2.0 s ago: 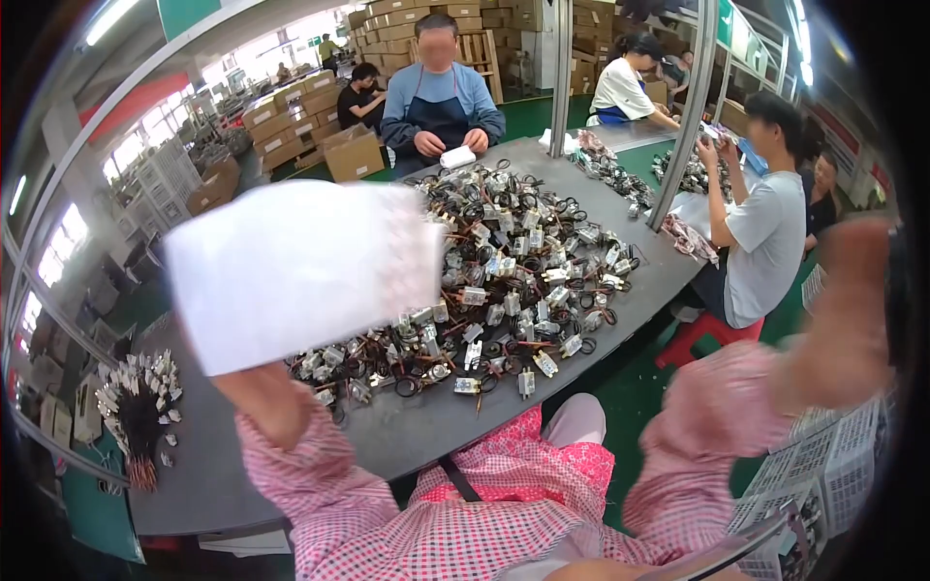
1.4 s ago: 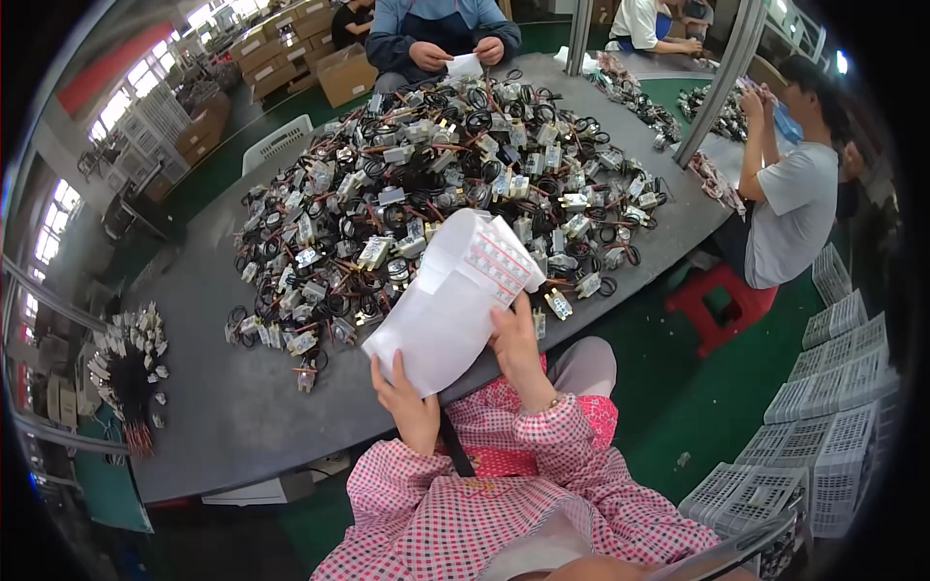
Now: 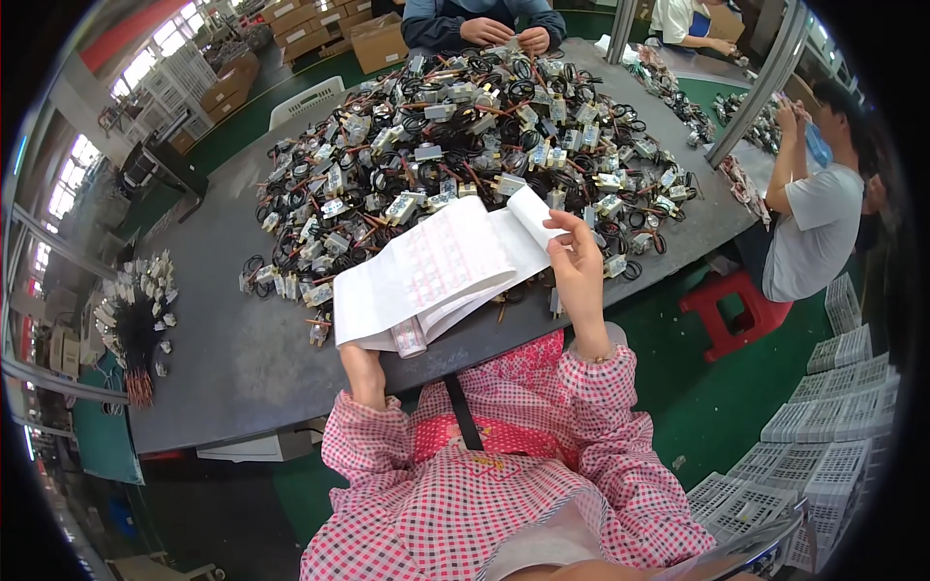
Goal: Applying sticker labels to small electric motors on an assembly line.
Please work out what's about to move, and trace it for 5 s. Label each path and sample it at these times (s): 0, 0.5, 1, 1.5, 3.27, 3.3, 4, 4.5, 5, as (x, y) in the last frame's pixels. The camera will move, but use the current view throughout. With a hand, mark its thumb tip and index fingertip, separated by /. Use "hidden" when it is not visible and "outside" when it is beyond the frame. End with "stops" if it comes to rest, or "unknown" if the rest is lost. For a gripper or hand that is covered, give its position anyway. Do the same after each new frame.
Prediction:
long white strip of red-edged labels: (436, 273) (388, 290) (405, 307) (404, 334) (549, 321) (566, 305) (623, 248) (568, 205) (547, 203)
left hand: (343, 319)/(356, 304) (269, 337)/(278, 308) (435, 369)/(417, 344) (410, 354)/(392, 326) (483, 427)/(516, 414) (480, 424)/(512, 412) (410, 343)/(432, 299) (533, 182)/(487, 93) (530, 226)/(492, 140)
right hand: (550, 245)/(552, 214) (461, 326)/(451, 271) (499, 296)/(470, 272) (538, 358)/(521, 336) (579, 224)/(519, 205) (602, 197)/(536, 174) (805, 190)/(780, 150) (627, 104)/(597, 94) (595, 186)/(605, 140)

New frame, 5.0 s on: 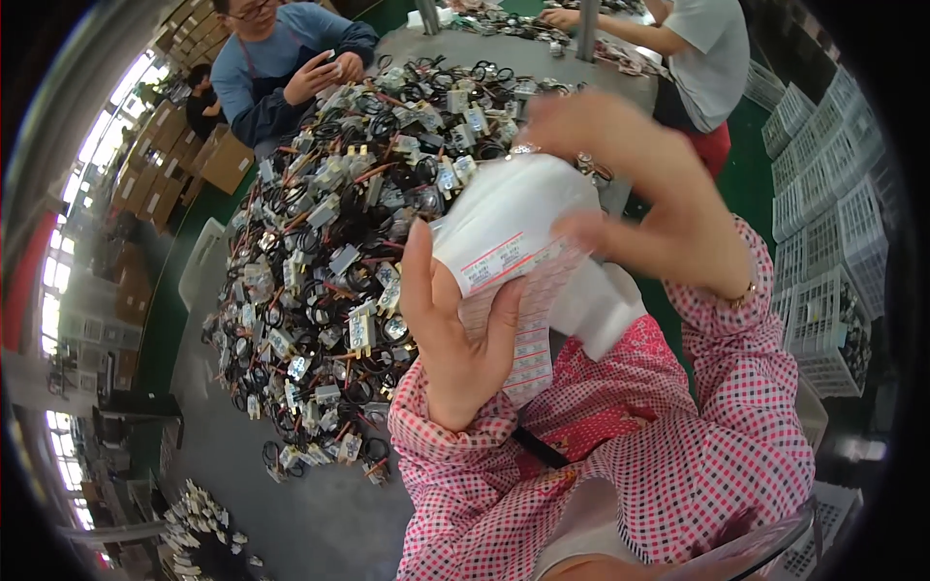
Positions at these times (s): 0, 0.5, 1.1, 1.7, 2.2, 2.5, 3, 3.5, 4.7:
long white strip of red-edged labels: (520, 261) (540, 327) (539, 337) (535, 328) (537, 322) (542, 331) (543, 333) (542, 333) (494, 302)
small red-edged sticker label: hidden hidden hidden hidden hidden (543, 302) (514, 217) (520, 242) (660, 242)
left hand: (508, 283)/(409, 228) (529, 276)/(508, 256) (508, 275)/(495, 279) (483, 273)/(487, 245) (485, 266)/(489, 238) (488, 260)/(486, 230) (501, 265)/(460, 216) (501, 262)/(457, 212) (278, 224)/(255, 219)
right hand: (565, 213)/(543, 149) (561, 276)/(560, 262) (546, 279)/(547, 259) (565, 270)/(549, 253) (554, 255)/(553, 244) (562, 307)/(560, 299) (538, 256)/(528, 235) (543, 266)/(530, 256) (668, 241)/(672, 188)

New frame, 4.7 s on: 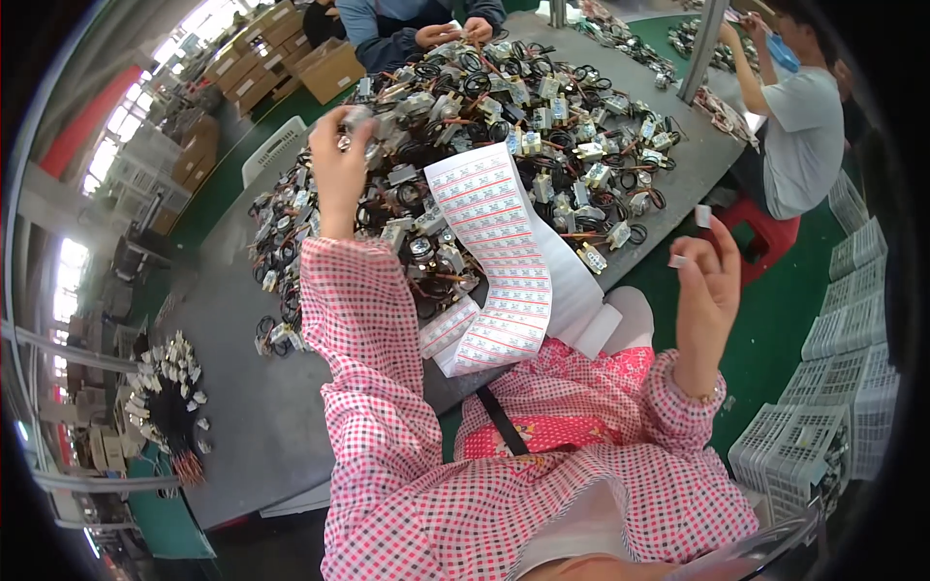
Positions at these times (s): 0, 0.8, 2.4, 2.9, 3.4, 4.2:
small grey motor with coiled black wire: (357, 122) (597, 326) (584, 322) (579, 317) (638, 149) hidden
small red-edged sticker label: (679, 261) (628, 339) (596, 341) (585, 325) hidden hidden
small red-edged sticker label: (703, 216) (652, 266) (621, 275) (684, 226) (730, 257) (707, 345)
left hand: (368, 122)/(350, 112) (590, 343)/(570, 272) (576, 343)/(567, 273) (563, 327)/(561, 267) (621, 131)/(627, 138) (648, 132)/(638, 124)
right hand: (686, 262)/(707, 220) (642, 334)/(660, 260) (613, 335)/(631, 265) (624, 298)/(674, 246) (716, 282)/(731, 261) (711, 348)/(714, 348)

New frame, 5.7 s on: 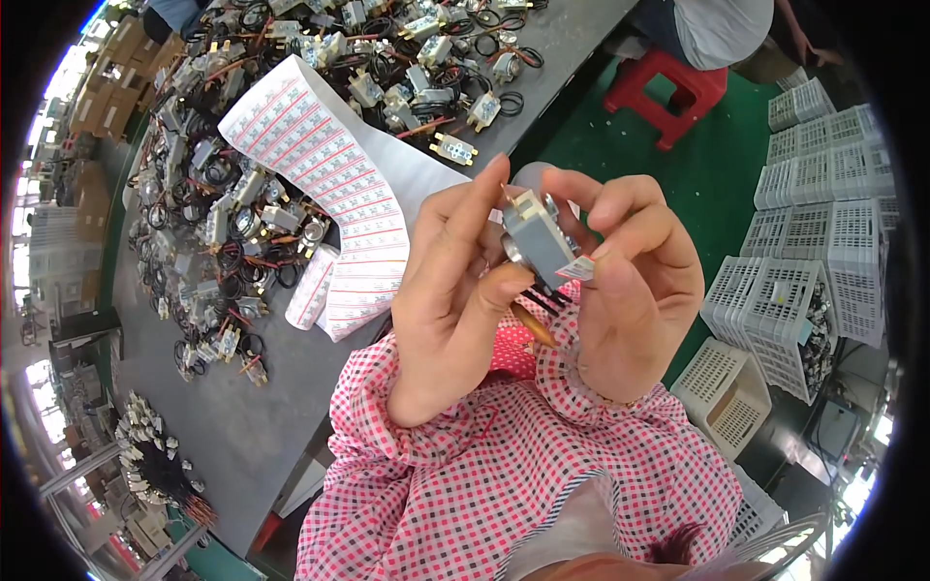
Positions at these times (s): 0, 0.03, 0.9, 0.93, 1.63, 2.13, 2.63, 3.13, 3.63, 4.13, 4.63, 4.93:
long white strip of red-edged labels: (341, 189) (341, 189) (341, 189) (341, 189) (341, 189) (341, 189) (341, 189) (328, 184) (324, 193) (322, 206) (331, 211) (392, 190)
small grey motor with coiled black wire: (539, 241) (540, 238) (533, 219) (533, 219) (527, 217) (481, 125) hidden hidden hidden hidden hidden hidden
small red-edged sticker label: (575, 269) (578, 267) (553, 238) (553, 238) (543, 231) hidden hidden hidden hidden hidden hidden hidden
left hand: (535, 274)/(488, 165) (534, 271)/(490, 165) (523, 263)/(477, 161) (523, 263)/(476, 161) (518, 259)/(475, 162) (450, 113)/(466, 110) unknown
right hand: (609, 255)/(599, 257) (609, 257)/(600, 260) (580, 240)/(585, 242) (579, 240)/(585, 240) (565, 237)/(569, 231) (628, 162)/(636, 121) (650, 162)/(643, 146) (455, 136)/(448, 110) (318, 104)/(325, 40) (290, 135)/(296, 119) (301, 130)/(311, 127) (384, 93)/(375, 94)

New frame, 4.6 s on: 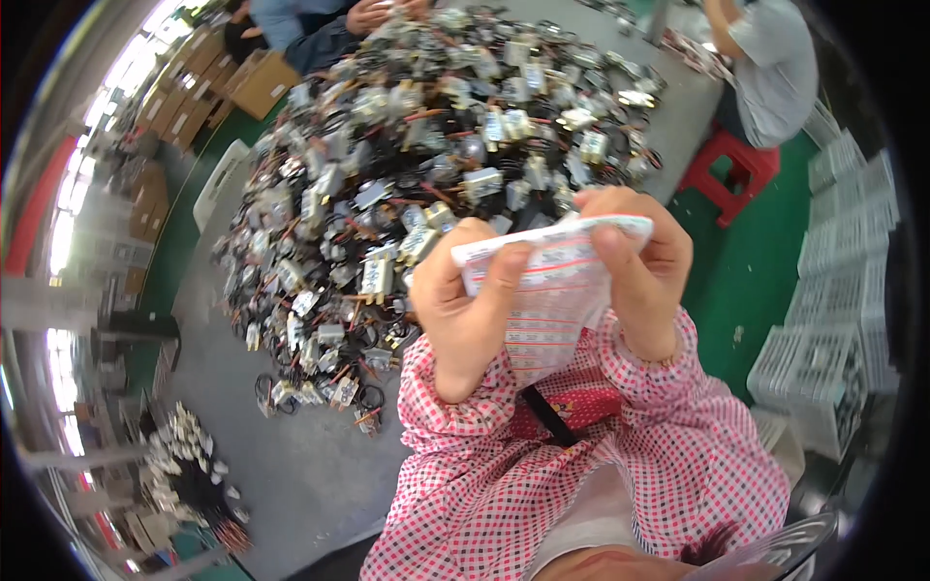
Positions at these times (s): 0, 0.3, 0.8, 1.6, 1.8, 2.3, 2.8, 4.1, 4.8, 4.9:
long white strip of red-edged labels: (549, 290) (589, 287) (562, 289) (566, 289) (572, 287) (557, 273) (582, 289) (586, 292) (541, 263) (541, 263)
small grey motor with coiled black wire: hidden hidden hidden hidden hidden hidden hidden hidden (449, 221) (431, 236)
small red-edged sticker label: hidden hidden hidden hidden hidden hidden (535, 163) (531, 147) (673, 100) (685, 108)
small red-edged sticker label: hidden hidden hidden hidden hidden hidden hidden (551, 195) (624, 153) (633, 154)
left hand: (520, 240)/(511, 255) (564, 244)/(568, 222) (544, 238)/(544, 225) (540, 234)/(529, 234) (538, 232)/(529, 231) (506, 206)/(506, 212) (556, 231)/(559, 221) (554, 220)/(562, 229) (445, 246)/(428, 213) (438, 238)/(420, 202)
right hand: (600, 230)/(593, 225) (651, 217)/(633, 210) (583, 253)/(575, 227) (603, 233)/(599, 204) (615, 231)/(608, 203) (630, 227)/(629, 213) (605, 224)/(555, 170) (588, 218)/(549, 157) (638, 201)/(686, 109) (644, 202)/(694, 111)

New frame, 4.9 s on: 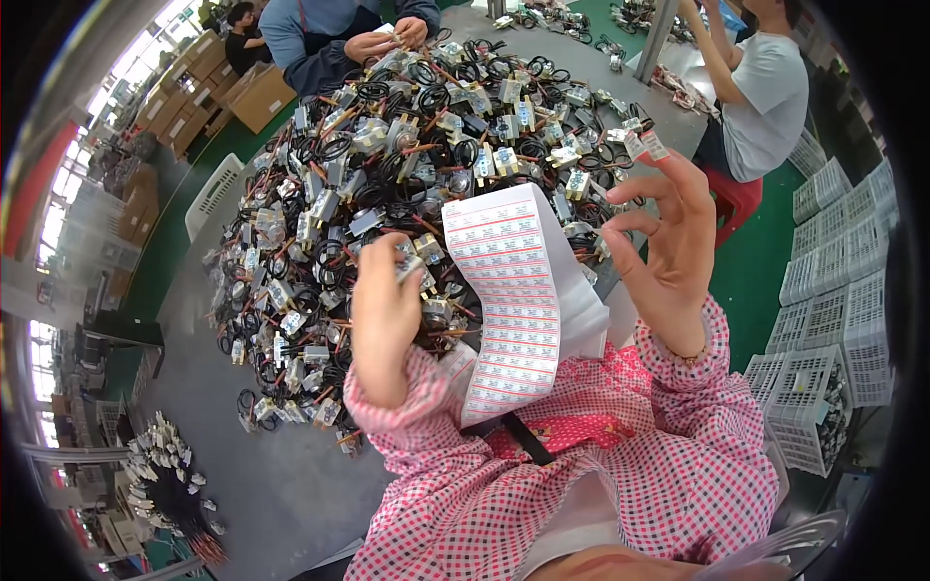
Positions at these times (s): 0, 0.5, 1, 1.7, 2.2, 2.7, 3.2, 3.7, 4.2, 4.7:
small grey motor with coiled black wire: (408, 267) (389, 236) (503, 251) stops
small red-edged sticker label: (650, 145) (580, 100) (577, 86) (591, 100) (593, 98) (585, 96) stops
small red-edged sticker label: (635, 147) (556, 132) (551, 114) (562, 120) (563, 118) (557, 114) stops
small red-edged sticker label: (599, 190) (549, 191) (519, 198) (523, 206) (523, 205) stops
small red-edged sticker label: hidden (564, 244) (521, 267) (519, 270) (520, 270) (515, 270) stops
left hand: (415, 269)/(399, 234) (382, 250)/(392, 198) (504, 294)/(468, 204) (498, 294)/(460, 200) (497, 290)/(464, 199) (494, 291)/(464, 203) (491, 290)/(459, 202) (491, 291)/(454, 205) stops
right hand: (609, 235)/(657, 148) (576, 236)/(591, 115) (575, 249)/(599, 105) (557, 264)/(592, 116) (556, 260)/(596, 115) (551, 261)/(597, 113) (536, 260)/(590, 110) (528, 260)/(587, 106) (523, 258)/(585, 104) (530, 252)/(589, 106)

